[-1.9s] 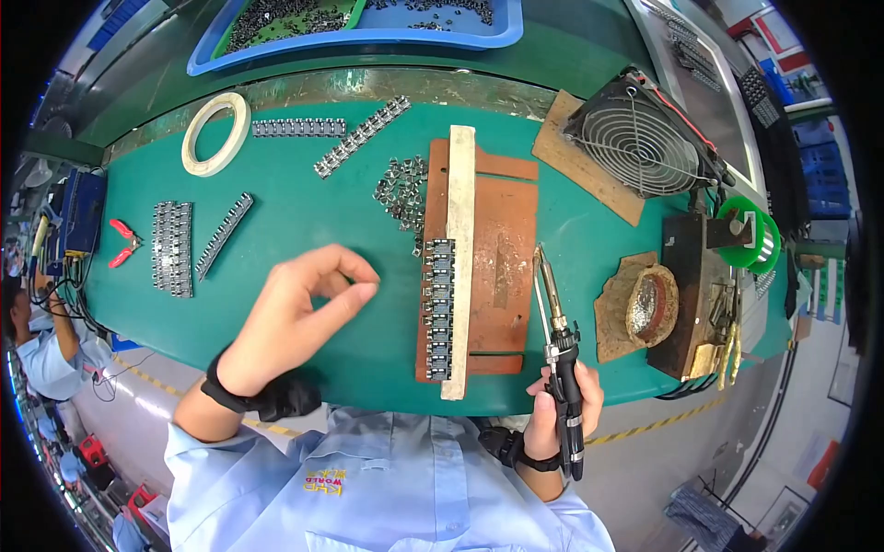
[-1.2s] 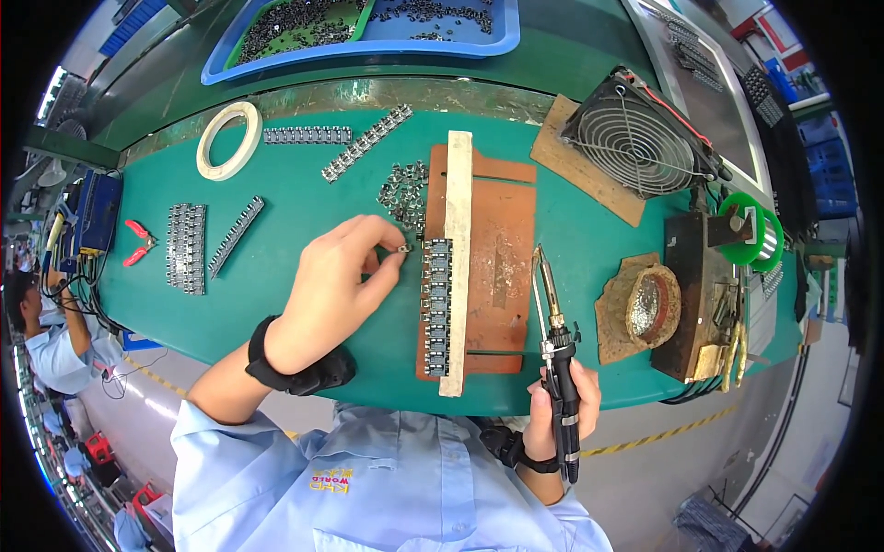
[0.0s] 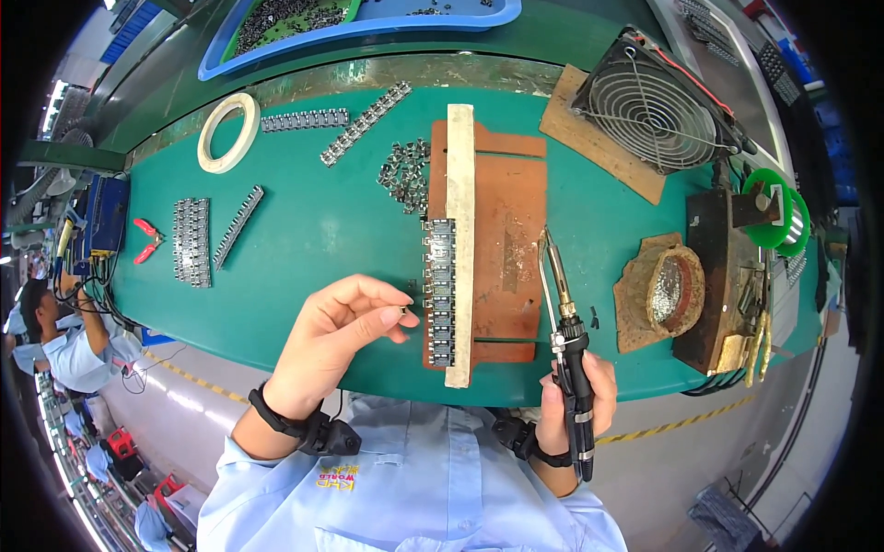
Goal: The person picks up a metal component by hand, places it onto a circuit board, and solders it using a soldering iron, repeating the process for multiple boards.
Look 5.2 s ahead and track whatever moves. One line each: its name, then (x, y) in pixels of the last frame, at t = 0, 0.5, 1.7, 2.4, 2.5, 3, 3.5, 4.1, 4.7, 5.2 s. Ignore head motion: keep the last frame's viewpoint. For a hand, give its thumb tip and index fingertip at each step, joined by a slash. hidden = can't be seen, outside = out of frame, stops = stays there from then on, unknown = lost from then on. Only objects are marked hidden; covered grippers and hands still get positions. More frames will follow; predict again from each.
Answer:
soldering iron with black handle: (572, 348) (571, 346) (536, 415) (519, 411) (520, 411) (524, 418) (539, 413) (553, 397) (519, 413) (520, 413)
small metal component: (405, 310) (425, 320) (431, 319) stops
left hand: (394, 313)/(403, 305) (416, 321)/(413, 309) (421, 320)/(423, 315) unknown
right hand: (545, 386)/(584, 353) (542, 384)/(583, 350) (515, 459)/(556, 421) (504, 454)/(534, 419) (503, 455)/(534, 420) (507, 462)/(538, 427) (515, 463)/(555, 421) (530, 449)/(573, 405) (506, 456)/(536, 418) (505, 456)/(536, 420)

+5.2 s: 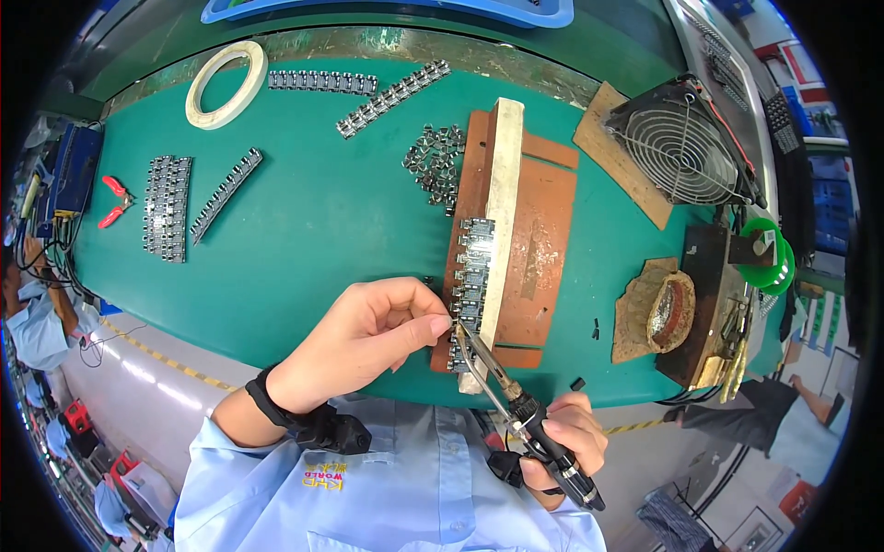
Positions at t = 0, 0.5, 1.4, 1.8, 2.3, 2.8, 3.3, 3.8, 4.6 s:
soldering iron with black handle: (528, 418) (536, 416) (539, 427) (524, 423) (524, 423) (565, 396) (573, 379) (573, 378) (575, 393)
small metal component: (428, 280) (428, 280) (428, 280) (428, 280) (428, 280) (428, 281) (432, 335) (452, 336) (449, 335)
right hand: (511, 459)/(545, 425) (518, 462)/(556, 424) (517, 464)/(554, 434) (511, 458)/(540, 430) (507, 459)/(539, 431) (539, 451)/(577, 405) (556, 433)/(589, 382) (554, 430)/(588, 381) (559, 448)/(589, 397)

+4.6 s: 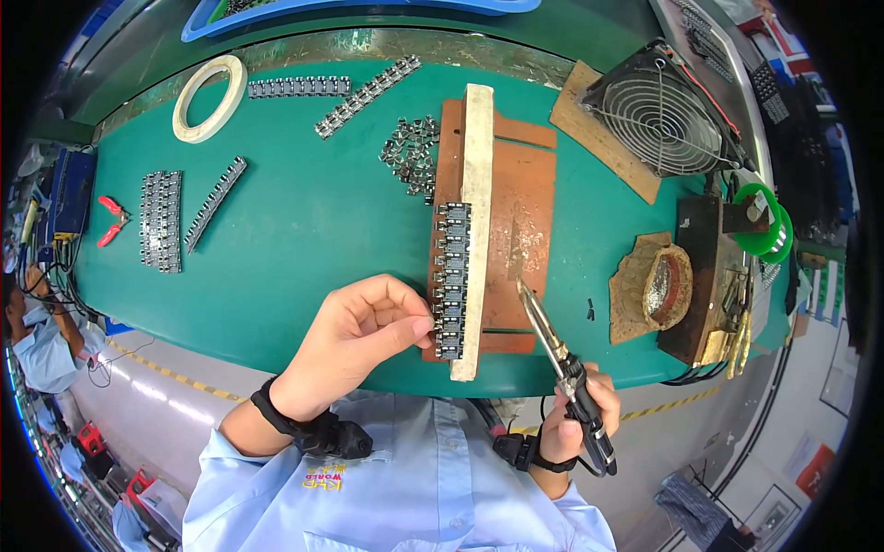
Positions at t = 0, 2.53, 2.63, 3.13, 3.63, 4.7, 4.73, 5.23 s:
soldering iron with black handle: (573, 377) (516, 416) (514, 416) (583, 355) (582, 356) (571, 347) stops
small metal component: (435, 323) (436, 324) (436, 324) (425, 323) (434, 265) hidden hidden hidden
small metal component: hidden hidden hidden hidden hidden (402, 195) (401, 199) (407, 287)
left hand: (427, 327)/(422, 321) (428, 328)/(424, 323) (428, 328)/(424, 323) (417, 315)/(417, 312) (425, 275)/(419, 285) (394, 210)/(390, 192) (391, 214)/(388, 196) (394, 301)/(393, 283)
right hand: (560, 434)/(589, 380) (506, 457)/(534, 422) (506, 457)/(536, 421) (564, 416)/(601, 362) (557, 406)/(597, 367) (543, 391)/(583, 358) (543, 391)/(582, 358) (540, 381)/(582, 357)

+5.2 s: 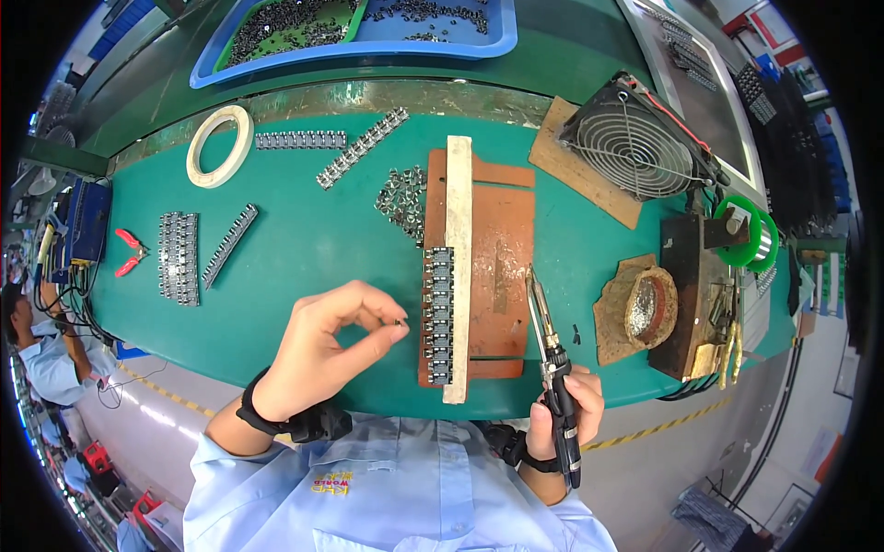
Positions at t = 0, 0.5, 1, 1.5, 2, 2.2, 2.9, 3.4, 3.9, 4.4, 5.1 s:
soldering iron with black handle: (557, 374) (557, 372) (556, 370) (557, 371) (512, 443) (509, 442) (506, 441) (505, 443) (516, 441) (569, 366) (560, 388)
small metal component: (402, 322) (420, 362) (426, 363) stops
left hand: (391, 334)/(390, 318) (408, 367)/(411, 357) (417, 368)/(413, 331) (419, 369)/(416, 342) (422, 361)/(421, 338) stops
right hand: (529, 403)/(567, 379) (530, 402)/(568, 380) (530, 403)/(567, 379) (531, 413)/(569, 378) (500, 482)/(525, 453) (496, 480)/(518, 451) (496, 486)/(520, 448) (497, 479)/(517, 452) (501, 479)/(526, 448) (551, 409)/(582, 364) (548, 434)/(574, 396)

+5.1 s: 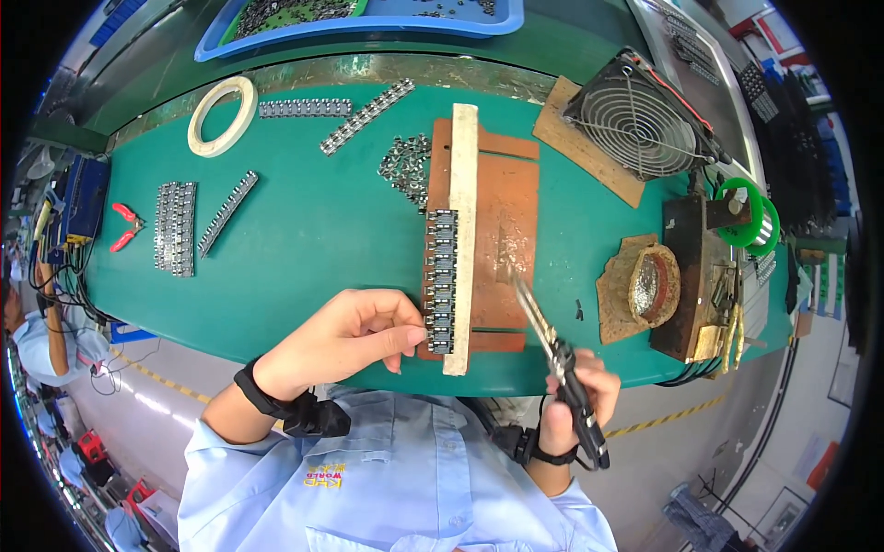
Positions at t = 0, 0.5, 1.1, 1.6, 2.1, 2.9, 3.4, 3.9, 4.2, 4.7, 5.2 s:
soldering iron with black handle: (564, 363) (512, 416) (511, 416) (509, 420) (510, 417) (582, 343) (568, 337) stops
small metal component: hidden hidden hidden hidden hidden hidden hidden (385, 217) (393, 275) (396, 345) (412, 346)
left hand: (422, 333)/(423, 341) (423, 336)/(424, 343) (425, 334)/(427, 344) (424, 333)/(427, 344) (424, 332)/(427, 343) (423, 333)/(422, 343) (398, 209)/(393, 199) (379, 227)/(375, 216) (382, 281)/(381, 276) (386, 345)/(398, 336) (401, 351)/(410, 341)
right hand: (552, 411)/(577, 373) (499, 457)/(534, 424) (498, 457)/(532, 425) (497, 461)/(531, 430) (497, 461)/(534, 427) (556, 381)/(599, 352) (538, 370)/(581, 342) stops

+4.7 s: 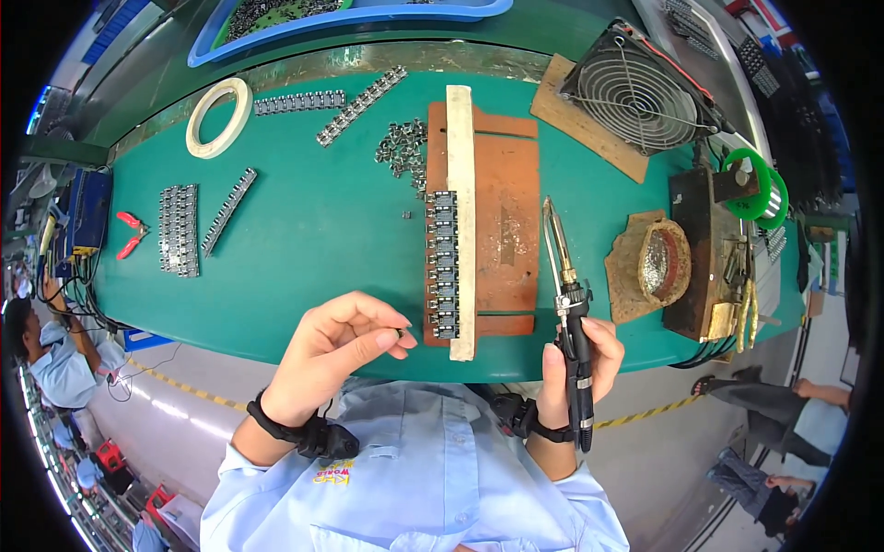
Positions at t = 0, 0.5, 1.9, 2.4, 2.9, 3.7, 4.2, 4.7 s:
soldering iron with black handle: (573, 317) (572, 318) (548, 414) (518, 423) (515, 420) (514, 417) (648, 341) (542, 316)
small metal component: (401, 333) (417, 333) (436, 331) stops
left hand: (390, 333)/(402, 324) (406, 340)/(415, 329) (428, 333)/(424, 312) (430, 333)/(426, 312) (430, 333)/(426, 312) (428, 332)/(425, 313) (429, 334)/(424, 313) (428, 325)/(433, 311)
right hand: (542, 349)/(584, 320) (542, 349)/(584, 322) (528, 454)/(574, 420) (506, 471)/(546, 431) (501, 460)/(538, 427) (503, 465)/(539, 424) (633, 363)/(662, 350) (493, 353)/(520, 339)

